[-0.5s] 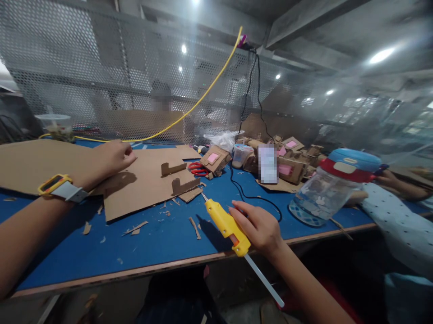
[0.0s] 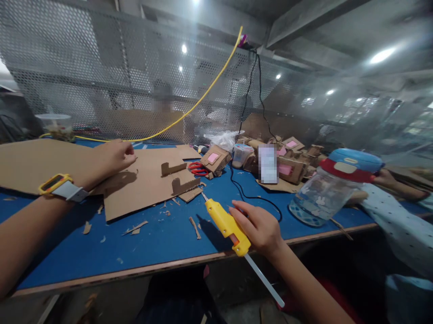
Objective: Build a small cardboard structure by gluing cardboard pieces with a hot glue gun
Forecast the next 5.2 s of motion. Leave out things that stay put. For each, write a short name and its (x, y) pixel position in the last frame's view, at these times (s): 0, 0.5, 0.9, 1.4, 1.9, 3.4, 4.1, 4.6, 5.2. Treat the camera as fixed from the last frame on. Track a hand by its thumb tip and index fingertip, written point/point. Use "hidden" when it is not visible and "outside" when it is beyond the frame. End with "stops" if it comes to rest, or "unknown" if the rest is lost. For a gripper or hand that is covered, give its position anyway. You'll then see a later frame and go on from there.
yellow hot glue gun: (227, 226) (227, 225) (225, 222) (210, 175) (211, 183) (210, 183) (210, 189) (210, 185) (211, 184)
left hand: (133, 156)/(131, 156) (134, 151)/(130, 157) (153, 148)/(146, 161) (210, 179)/(217, 167) (207, 182)/(211, 176) (197, 183)/(210, 176) (197, 188)/(214, 181) (199, 189)/(208, 187) (204, 194)/(211, 177)
right hand: (236, 215)/(226, 211) (236, 215)/(229, 211) (238, 210)/(229, 202) (214, 163)/(206, 159) (210, 172)/(206, 171) (207, 179)/(204, 175) (209, 179)/(203, 179) (208, 180)/(204, 174) (214, 175)/(207, 172)

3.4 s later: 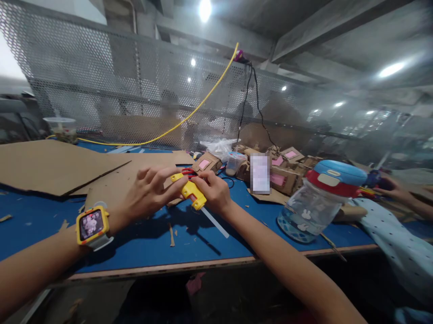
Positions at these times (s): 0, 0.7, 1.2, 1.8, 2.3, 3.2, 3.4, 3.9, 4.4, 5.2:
left hand: (176, 187)/(187, 181) (176, 193)/(193, 187) (175, 193)/(185, 193) (181, 199)/(189, 182) (185, 210)/(193, 193) (176, 201)/(187, 201) (176, 200)/(192, 197) (177, 192)/(187, 181) (167, 186)/(186, 184) (170, 186)/(180, 188)

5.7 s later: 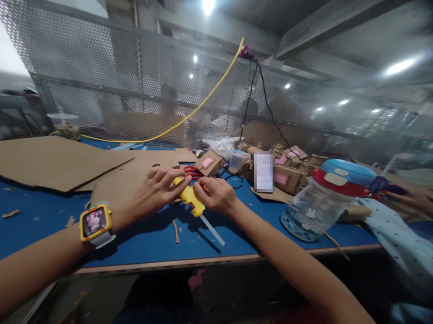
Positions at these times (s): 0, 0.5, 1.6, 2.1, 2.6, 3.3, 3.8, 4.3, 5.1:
yellow hot glue gun: (190, 196) (191, 196) (191, 191) (192, 196) (192, 191) (195, 189) (194, 193) stops
left hand: (175, 185)/(189, 180) (178, 185)/(187, 180) (175, 187)/(178, 190) (178, 184)/(184, 177) (177, 185)/(173, 187) (182, 184)/(187, 173) (168, 183)/(188, 178) (173, 183)/(194, 173) (174, 184)/(194, 176)
right hand: (195, 186)/(192, 184) (197, 186)/(193, 184) (200, 183)/(195, 180) (199, 187)/(195, 185) (201, 184)/(193, 180) (204, 181)/(197, 178) (201, 184)/(196, 182) stops

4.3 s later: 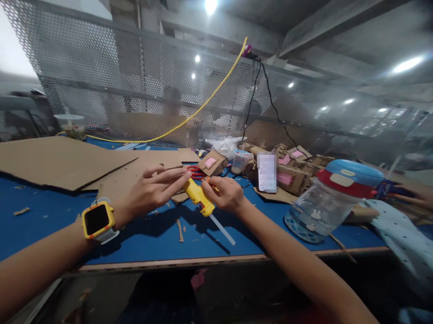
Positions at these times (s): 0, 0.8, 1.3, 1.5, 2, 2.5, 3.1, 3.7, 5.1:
yellow hot glue gun: (198, 194) (197, 195) (197, 192) (198, 191) (199, 194) (198, 188) (198, 191) (204, 192) (238, 153)
left hand: (177, 183)/(198, 173) (178, 184)/(198, 176) (175, 184)/(196, 178) (172, 181)/(196, 177) (179, 185)/(199, 177) (173, 187)/(193, 180) (175, 192)/(197, 191) (188, 190)/(202, 183) (188, 186)/(194, 184)
right hand: (204, 186)/(201, 184) (203, 186)/(199, 185) (203, 184)/(199, 184) (203, 184)/(199, 182) (203, 184)/(199, 184) (204, 184)/(200, 179) (199, 186)/(197, 180) (198, 185)/(196, 177) (222, 160)/(226, 160)

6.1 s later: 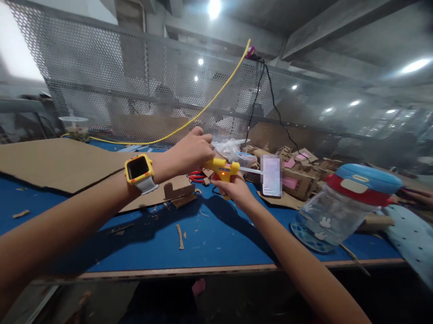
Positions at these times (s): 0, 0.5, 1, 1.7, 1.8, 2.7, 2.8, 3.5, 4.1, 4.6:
yellow hot glue gun: (223, 168) (223, 167) (216, 172) (213, 172) (218, 169) (209, 185) (205, 188) (201, 191) (200, 196) (203, 194)
left hand: (207, 158)/(204, 164) (202, 152)/(206, 149) (200, 166)/(194, 168) (197, 149)/(192, 152) (198, 153)/(191, 155) (207, 186)/(201, 188) (207, 181)/(203, 188) (199, 172)/(197, 186) (198, 174)/(194, 186) (197, 173)/(194, 183)
right hand: (210, 181)/(214, 180) (212, 179)/(216, 177) (209, 182)/(211, 177) (211, 179)/(214, 178) (212, 178)/(214, 176) (214, 183)/(211, 176) (215, 184)/(209, 178) (211, 185)/(204, 181) stops

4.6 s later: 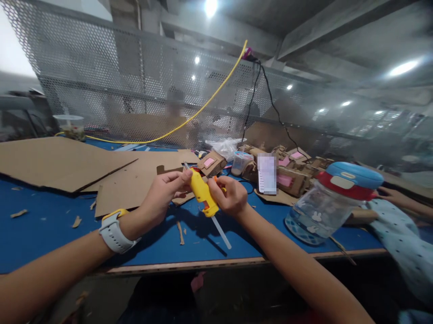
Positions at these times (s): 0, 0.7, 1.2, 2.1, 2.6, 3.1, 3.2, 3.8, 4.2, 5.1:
yellow hot glue gun: (203, 192) (211, 182) (237, 160) (232, 164) (198, 200) (193, 202) (193, 200) (211, 194) (195, 209) (198, 209)
cardboard structure with L-shaped side pieces: (144, 185) (144, 185) (144, 185) (161, 174) (152, 178) (150, 178) (149, 179) (154, 167) (147, 183) (146, 183)
left hand: (198, 171)/(194, 181) (200, 178)/(192, 188) (170, 159)/(172, 165) (165, 188)/(167, 197) (160, 207)/(167, 207) (166, 216)/(164, 217) (168, 218)/(165, 219) (153, 174)/(160, 178) (161, 175)/(164, 178) (159, 175)/(164, 178)
right hand: (211, 185)/(202, 181) (212, 181)/(209, 174) (228, 165)/(232, 165) (219, 169)/(224, 175) (200, 199)/(201, 205) (195, 204)/(192, 208) (194, 202)/(192, 207) (197, 192)/(203, 199) (189, 203)/(193, 210) (192, 203)/(199, 211)

